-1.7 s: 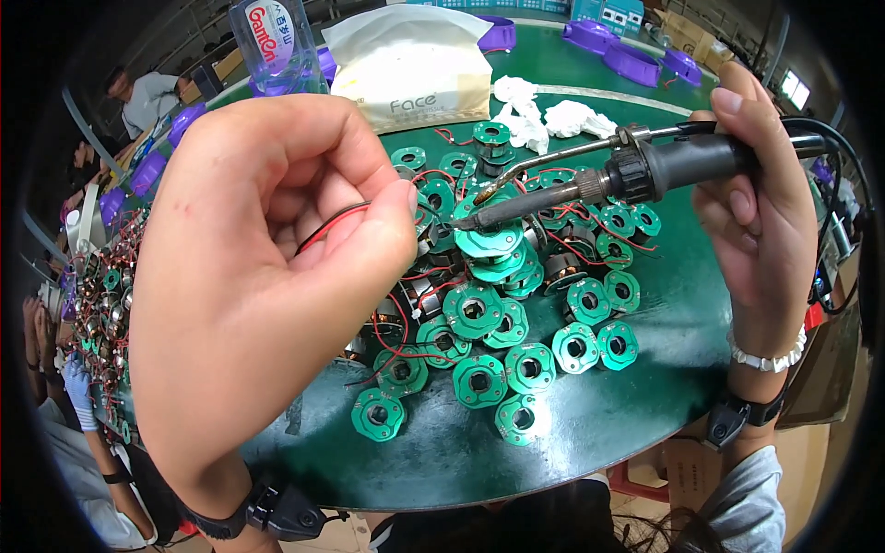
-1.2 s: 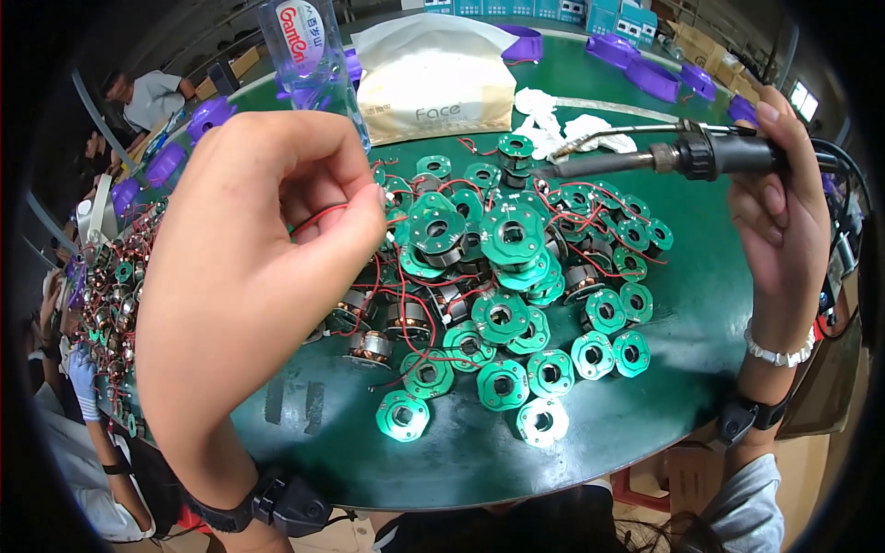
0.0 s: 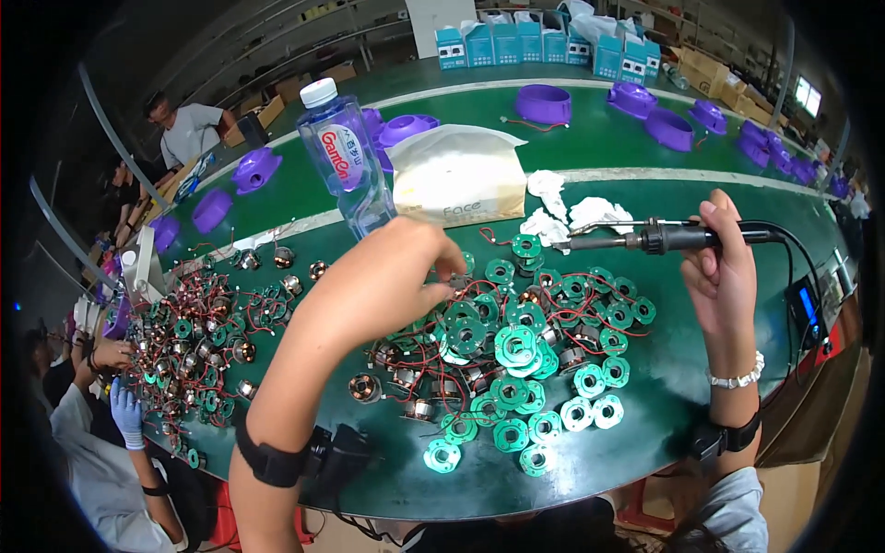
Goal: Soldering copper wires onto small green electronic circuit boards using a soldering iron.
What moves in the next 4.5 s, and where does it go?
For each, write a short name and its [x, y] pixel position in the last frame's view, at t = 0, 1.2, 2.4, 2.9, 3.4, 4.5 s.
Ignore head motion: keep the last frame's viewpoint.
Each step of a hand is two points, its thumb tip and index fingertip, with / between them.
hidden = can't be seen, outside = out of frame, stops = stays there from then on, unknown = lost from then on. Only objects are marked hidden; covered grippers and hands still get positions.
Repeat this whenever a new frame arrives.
black soldering iron: [655, 238] [670, 206] [670, 196] [669, 197] [666, 199] [675, 205]
bunch of stators with red wires: hidden [195, 370] [195, 370] [198, 352] [223, 351] [223, 312]
left hand: [440, 287]/[451, 268] [220, 397]/[204, 369] [211, 368]/[180, 352] [228, 371]/[218, 341] [223, 360]/[220, 356] [208, 264]/[206, 266]
right hand: [708, 200]/[721, 226] [709, 184]/[705, 184] [707, 176]/[698, 173] [714, 177]/[707, 177] [712, 178]/[703, 176] [718, 180]/[716, 184]

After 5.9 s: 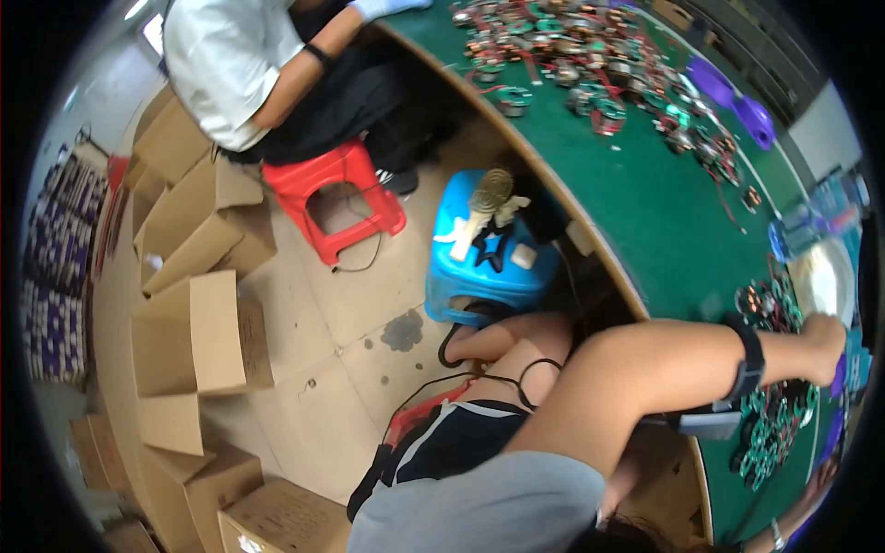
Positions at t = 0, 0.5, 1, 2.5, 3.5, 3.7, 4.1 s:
left hand: [819, 369]/[818, 359] [823, 337]/[819, 325] [827, 343]/[820, 351] [818, 340]/[810, 333] stops

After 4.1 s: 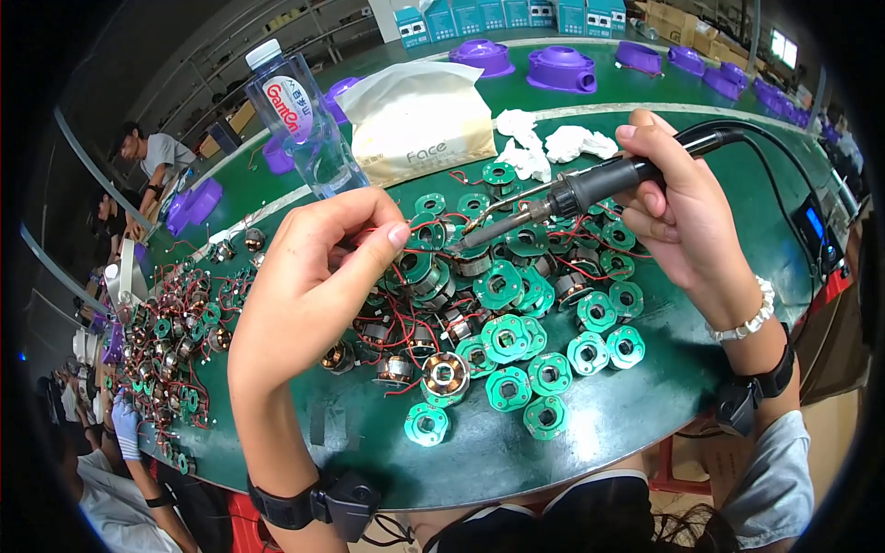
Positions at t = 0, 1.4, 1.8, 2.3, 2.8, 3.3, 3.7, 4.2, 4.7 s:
black soldering iron: hidden [608, 137] [637, 108] [628, 147] [637, 129] [631, 154] [647, 112] [638, 153] [624, 178]
bunch of stators with red wires: [422, 275] [411, 248] [450, 236] [410, 271] [425, 234] [418, 252] [457, 241] [427, 256] [425, 263]
copper stator with round green board: hidden [458, 247] [485, 227] [496, 240] [485, 234] [510, 248] [495, 231] [502, 246] [500, 245]
left hand: [402, 232]/[383, 252] [396, 190]/[395, 206] [432, 200]/[428, 202] [451, 259]/[451, 250] [432, 174]/[432, 177] [445, 244]/[440, 237] [462, 181]/[458, 180] [462, 267]/[459, 256] [466, 272]/[465, 262]

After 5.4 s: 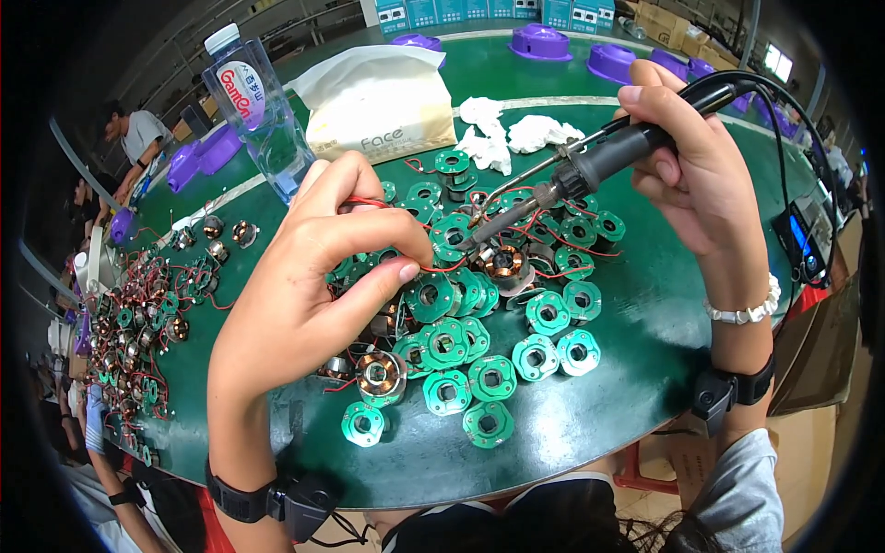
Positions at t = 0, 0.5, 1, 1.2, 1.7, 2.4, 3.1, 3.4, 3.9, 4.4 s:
black soldering iron: [579, 174] [577, 177] [588, 166] [600, 146] [594, 144] [601, 131] [598, 131] [599, 130] [599, 128] [550, 183]
bunch of stators with red wires: [359, 263] [359, 262] [359, 255] [389, 248] stops
copper stator with round green board: [452, 238] [452, 237] [476, 236] [478, 237] [478, 237] [478, 237] [478, 237] [478, 237] [478, 237] hidden
copper stator with round green board: hidden hidden hidden hidden hidden hidden [413, 222] [416, 217] [430, 231] [435, 240]
left hand: [406, 273]/[410, 261] [402, 278]/[405, 266] [397, 268]/[400, 251] [399, 238]/[403, 203] [360, 195]/[345, 192] [270, 189]/[279, 140] [321, 196]/[324, 191] [329, 181]/[321, 199] [369, 206]/[367, 217] [341, 249]/[350, 239]
right hand: [625, 91]/[666, 130] [622, 94]/[665, 129] [630, 86]/[667, 119] [648, 70]/[670, 92] [642, 74]/[661, 98] [645, 72]/[668, 97] [647, 72]/[668, 97] [646, 72]/[665, 96] [651, 69]/[672, 96] [602, 99]/[644, 136]

